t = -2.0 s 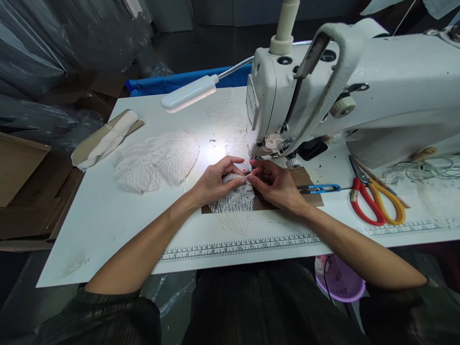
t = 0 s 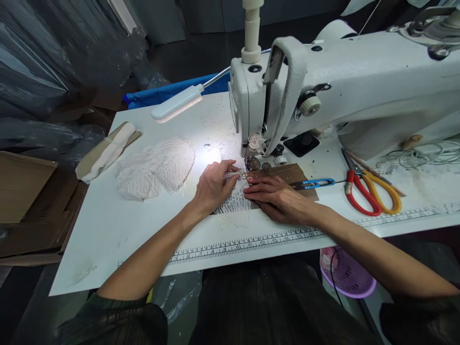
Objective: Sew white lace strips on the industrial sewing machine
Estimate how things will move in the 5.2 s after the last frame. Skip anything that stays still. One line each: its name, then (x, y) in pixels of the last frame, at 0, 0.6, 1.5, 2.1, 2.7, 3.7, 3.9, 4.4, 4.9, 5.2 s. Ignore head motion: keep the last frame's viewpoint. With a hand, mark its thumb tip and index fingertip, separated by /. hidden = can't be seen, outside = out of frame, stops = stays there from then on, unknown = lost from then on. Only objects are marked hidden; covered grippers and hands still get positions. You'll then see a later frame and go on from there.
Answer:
white lace piece: (235, 197) (244, 196) (242, 200) (244, 196) (245, 196) (242, 191) stops
left hand: (238, 175)/(237, 165) (246, 198)/(244, 184) (244, 194)/(248, 181) (238, 197)/(245, 181) (247, 200)/(245, 180) (244, 186)/(247, 172) stops
right hand: (258, 205)/(243, 201) (256, 204)/(243, 199) (263, 192)/(252, 190) (262, 204)/(250, 205) (265, 198)/(251, 198) (258, 191)/(246, 186) stops

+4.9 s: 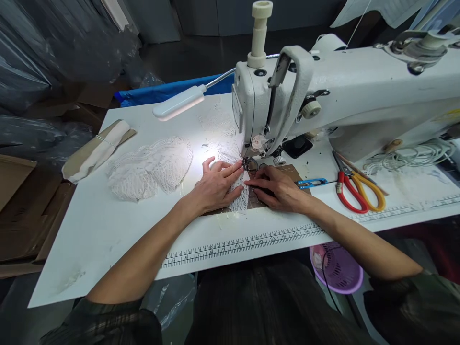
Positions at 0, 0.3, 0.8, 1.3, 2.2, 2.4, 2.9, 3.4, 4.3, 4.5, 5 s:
white lace piece: (239, 190) (239, 190) (239, 189) (235, 186) (240, 183) (237, 181) (241, 174) (240, 172) (237, 172) (235, 167) (233, 169)
left hand: (242, 187)/(247, 173) (243, 187)/(247, 173) (243, 183)/(245, 168) (237, 165)/(238, 160) (239, 196)/(239, 198) (243, 197)/(243, 188) (241, 190)/(249, 184) (243, 195)/(245, 196) (246, 197)/(247, 199) (246, 196)/(244, 201) (243, 195)/(247, 194)
right hand: (256, 194)/(245, 187) (256, 194)/(244, 187) (254, 190)/(243, 182) (255, 190)/(245, 179) (253, 209)/(248, 193) (247, 193)/(247, 193) (251, 210)/(243, 201) (261, 191)/(249, 190) (258, 186)/(246, 186) (257, 187)/(246, 184) (257, 184)/(245, 180)

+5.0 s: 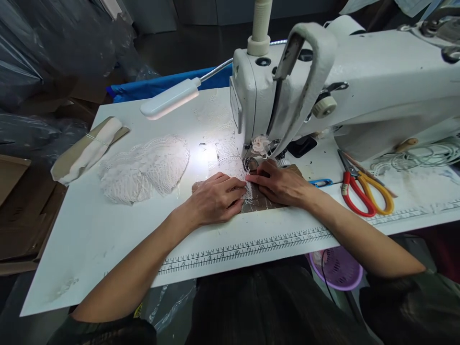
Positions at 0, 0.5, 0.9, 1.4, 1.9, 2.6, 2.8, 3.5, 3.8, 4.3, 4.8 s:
white lace piece: (233, 170) (233, 167) (237, 167) (240, 166) (241, 165) (239, 166) (238, 166) (238, 165) (237, 166) (233, 162) (232, 160)
left hand: (243, 198)/(247, 196) (247, 194)/(249, 190) (242, 183)/(240, 184) (246, 191)/(247, 193) (241, 183)/(243, 183) (246, 195)/(247, 195) (245, 195)/(246, 196) (251, 199)/(246, 200) (249, 197)/(247, 197) (246, 194)/(249, 187) (247, 194)/(245, 179)
right hand: (258, 185)/(245, 181) (265, 178)/(251, 171) (264, 189)/(248, 185) (261, 199)/(248, 201) (262, 193)/(244, 188) (263, 185)/(247, 178) (263, 185)/(247, 178) (260, 191)/(247, 187) (258, 191)/(246, 185) (257, 185)/(245, 177) (259, 184)/(246, 179)

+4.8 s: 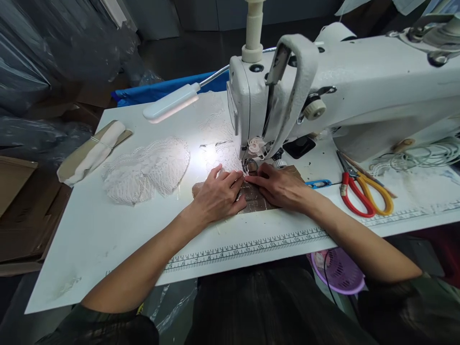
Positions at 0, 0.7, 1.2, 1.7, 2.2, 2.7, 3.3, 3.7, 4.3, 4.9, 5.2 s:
white lace piece: (231, 161) (229, 155) (228, 151) (226, 147) (223, 146) (228, 148) stops
white lace piece: hidden hidden hidden hidden hidden (166, 172) (206, 192) (236, 232) (253, 191) (236, 196) (234, 199)
left hand: (246, 195)/(244, 180) (246, 193)/(243, 173) (247, 192)/(244, 172) (245, 187)/(242, 165) (234, 168)/(235, 157) (172, 166)/(167, 172) (183, 179)/(181, 194) (237, 214)/(223, 188) (229, 192)/(236, 185) (237, 198)/(225, 179) (235, 200)/(226, 182)
right hand: (258, 185)/(245, 180) (262, 184)/(250, 178) (265, 166)/(264, 175) (267, 175)/(259, 175) (266, 178)/(258, 175) (264, 181)/(256, 174) (256, 212)/(245, 181) (248, 251)/(253, 243) (264, 177)/(269, 173) (248, 181)/(245, 180) (254, 188)/(242, 180)

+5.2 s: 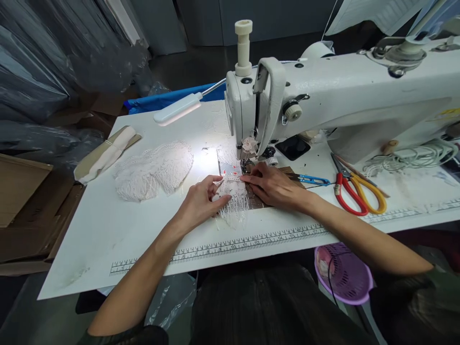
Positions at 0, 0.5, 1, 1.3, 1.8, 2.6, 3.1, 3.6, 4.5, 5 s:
white lace piece: (233, 196) (233, 198) (232, 199) (231, 198) (232, 197) (237, 192) (238, 190) (236, 192) (240, 186) (241, 172)
left hand: (232, 197)/(225, 181) (234, 200)/(223, 180) (232, 197)/(223, 181) (230, 197)/(222, 182) (227, 190)/(222, 179) (240, 187)/(240, 176) (240, 184)/(243, 174) (241, 184)/(242, 174) (241, 181)/(244, 171) (263, 203)/(274, 202)
right hand: (251, 186)/(240, 180) (250, 190)/(239, 184) (253, 193)/(241, 191) (254, 199)/(240, 197) (253, 201)/(240, 198) (253, 193)/(241, 189) (254, 191)/(242, 188) (254, 189)/(242, 188) (254, 185)/(245, 178) (311, 177)/(298, 171)

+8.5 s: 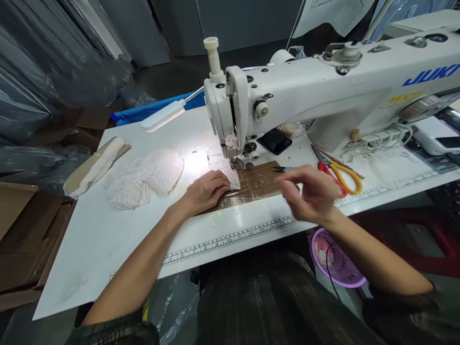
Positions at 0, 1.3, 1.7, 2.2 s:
right hand: (266, 182)/(265, 185) (246, 190)/(233, 189) (246, 182)/(234, 174) (246, 183)/(234, 178)

